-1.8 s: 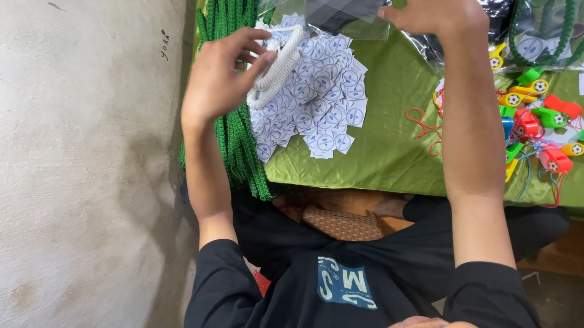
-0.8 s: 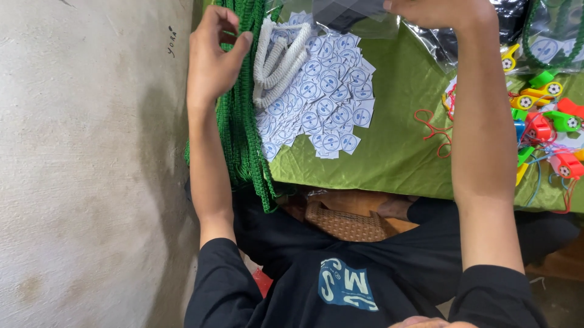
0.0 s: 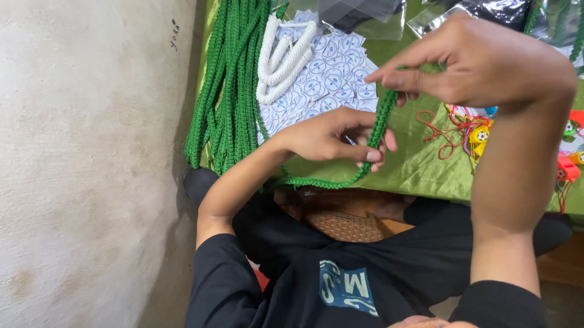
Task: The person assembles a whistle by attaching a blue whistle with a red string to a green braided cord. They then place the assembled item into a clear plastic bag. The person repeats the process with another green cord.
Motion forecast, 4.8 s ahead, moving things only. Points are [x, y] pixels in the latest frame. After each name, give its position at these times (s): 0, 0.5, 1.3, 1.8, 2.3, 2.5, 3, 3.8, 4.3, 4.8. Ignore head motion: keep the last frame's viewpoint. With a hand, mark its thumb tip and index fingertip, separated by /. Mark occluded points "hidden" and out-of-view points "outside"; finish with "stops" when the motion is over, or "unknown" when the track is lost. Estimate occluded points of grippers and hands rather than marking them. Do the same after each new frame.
green braided cord: [365, 166] [394, 172] [333, 159] stops
left hand: [374, 157]/[392, 147] [403, 169]/[413, 168] [388, 120]/[382, 123] [383, 116]/[382, 120] [383, 120]/[378, 128] [381, 120]/[384, 128] [386, 128]/[354, 137] [383, 125]/[373, 138] [383, 123]/[386, 135] [386, 121]/[376, 139]
right hand: [398, 84]/[380, 81] [428, 108]/[418, 100] [397, 123]/[389, 126] [398, 118]/[388, 125] [398, 120]/[389, 129] [401, 118]/[393, 130] [397, 123]/[387, 135] [409, 115]/[399, 134] [418, 111]/[406, 127] [423, 110]/[410, 122]

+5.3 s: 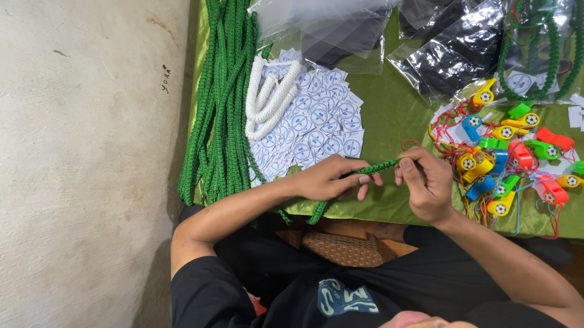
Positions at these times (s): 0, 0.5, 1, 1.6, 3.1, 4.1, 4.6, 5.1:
green braided cord: [321, 206] [319, 205] [317, 209] [319, 207] [351, 203] [348, 196] [352, 169] [363, 156]
left hand: [365, 175]/[375, 185] [366, 170]/[356, 190] [363, 169]/[363, 187] [365, 174]/[349, 193] [364, 200]/[367, 200] [366, 184]/[360, 195] [366, 170]/[365, 184] [363, 155]/[362, 175]
right hand: [408, 159]/[395, 171] [404, 158]/[393, 168] [389, 163]/[381, 164] [388, 164]/[376, 166] [389, 167]/[373, 173] [400, 158]/[384, 159] [414, 145]/[389, 148] [423, 141]/[397, 140]

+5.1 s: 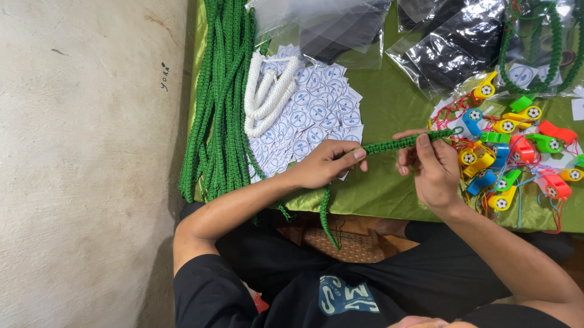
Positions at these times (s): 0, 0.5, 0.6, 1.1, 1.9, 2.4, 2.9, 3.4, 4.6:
green braided cord: [363, 151] [352, 154] [352, 154] [351, 159] [352, 160] [354, 163] [355, 161] [359, 162] [360, 158]
left hand: [363, 150]/[362, 171] [364, 157]/[363, 168] [364, 157]/[364, 168] [360, 159]/[376, 160] [365, 162]/[359, 175] [363, 163]/[365, 175] [364, 159]/[360, 175] [362, 161]/[363, 175] [363, 157]/[358, 177]
right hand: [423, 136]/[397, 136] [423, 138]/[397, 137] [421, 139]/[396, 138] [428, 133]/[401, 133] [432, 130]/[406, 132] [442, 127]/[415, 129] [407, 135]/[393, 136] [405, 136]/[390, 139] [413, 134]/[388, 140]

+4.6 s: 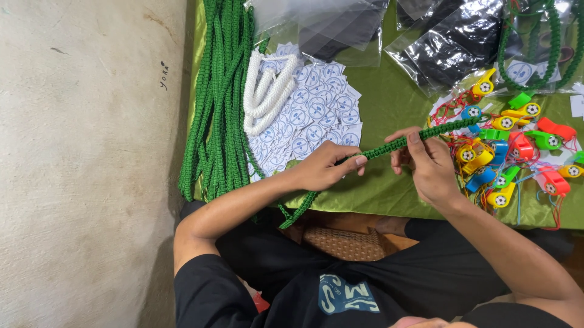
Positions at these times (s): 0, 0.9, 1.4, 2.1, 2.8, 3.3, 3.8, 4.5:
green braided cord: [360, 157] [363, 153] [364, 156] [365, 157] [370, 156] [370, 159] [371, 158] [375, 158]
right hand: [413, 133]/[387, 139] [448, 119]/[411, 126] [421, 130]/[391, 139] [414, 135]/[385, 144] [435, 125]/[401, 138] [418, 133]/[388, 140] [429, 131]/[398, 143] [439, 126]/[404, 140]

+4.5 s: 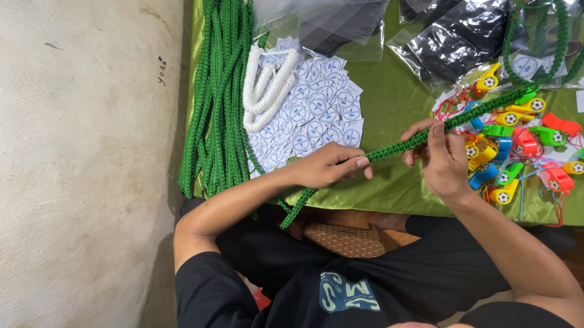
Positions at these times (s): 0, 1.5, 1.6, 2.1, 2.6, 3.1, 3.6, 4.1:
green braided cord: [376, 155] [389, 153] [389, 151] [396, 145] [396, 143] [401, 136] [407, 142] [416, 124]
left hand: [364, 159]/[362, 179] [367, 169]/[345, 185] [367, 166]/[354, 185] [366, 167]/[358, 184] [357, 161]/[367, 180] [362, 157]/[357, 179] [362, 169]/[374, 173] [362, 158]/[361, 177]
right hand: [441, 123]/[405, 136] [469, 110]/[439, 128] [471, 109]/[440, 126] [481, 105]/[448, 119] [482, 104]/[449, 117] [488, 102]/[445, 103] [472, 91]/[446, 91] [431, 109]/[414, 101]

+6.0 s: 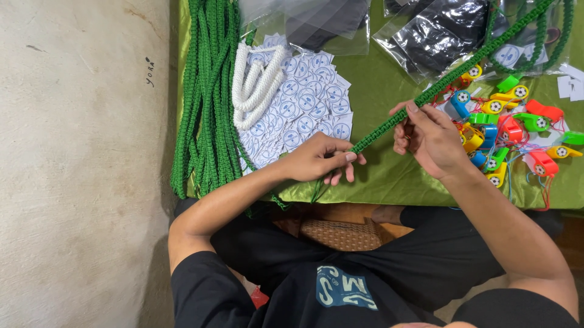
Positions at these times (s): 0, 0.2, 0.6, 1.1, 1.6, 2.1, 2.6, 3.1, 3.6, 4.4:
green braided cord: [427, 96] [426, 94] [428, 96] [432, 87] [438, 90] [441, 87] [435, 85] [431, 84] [418, 90] [403, 108]
left hand: [352, 154]/[359, 165] [352, 154]/[354, 168] [353, 160]/[363, 164] [351, 173]/[362, 160] [352, 169]/[359, 164] [354, 174]/[358, 167] [355, 175]/[351, 179] [354, 175]/[352, 182] [354, 175]/[361, 174] [355, 178]/[357, 175]
right hand: [412, 105]/[395, 108] [400, 114]/[387, 119] [414, 103]/[394, 110] [417, 99]/[402, 104] [422, 99]/[410, 110] [417, 99]/[402, 100] [409, 106]/[394, 106] [412, 103]/[392, 110] [393, 119]/[380, 125] [404, 108]/[390, 110]

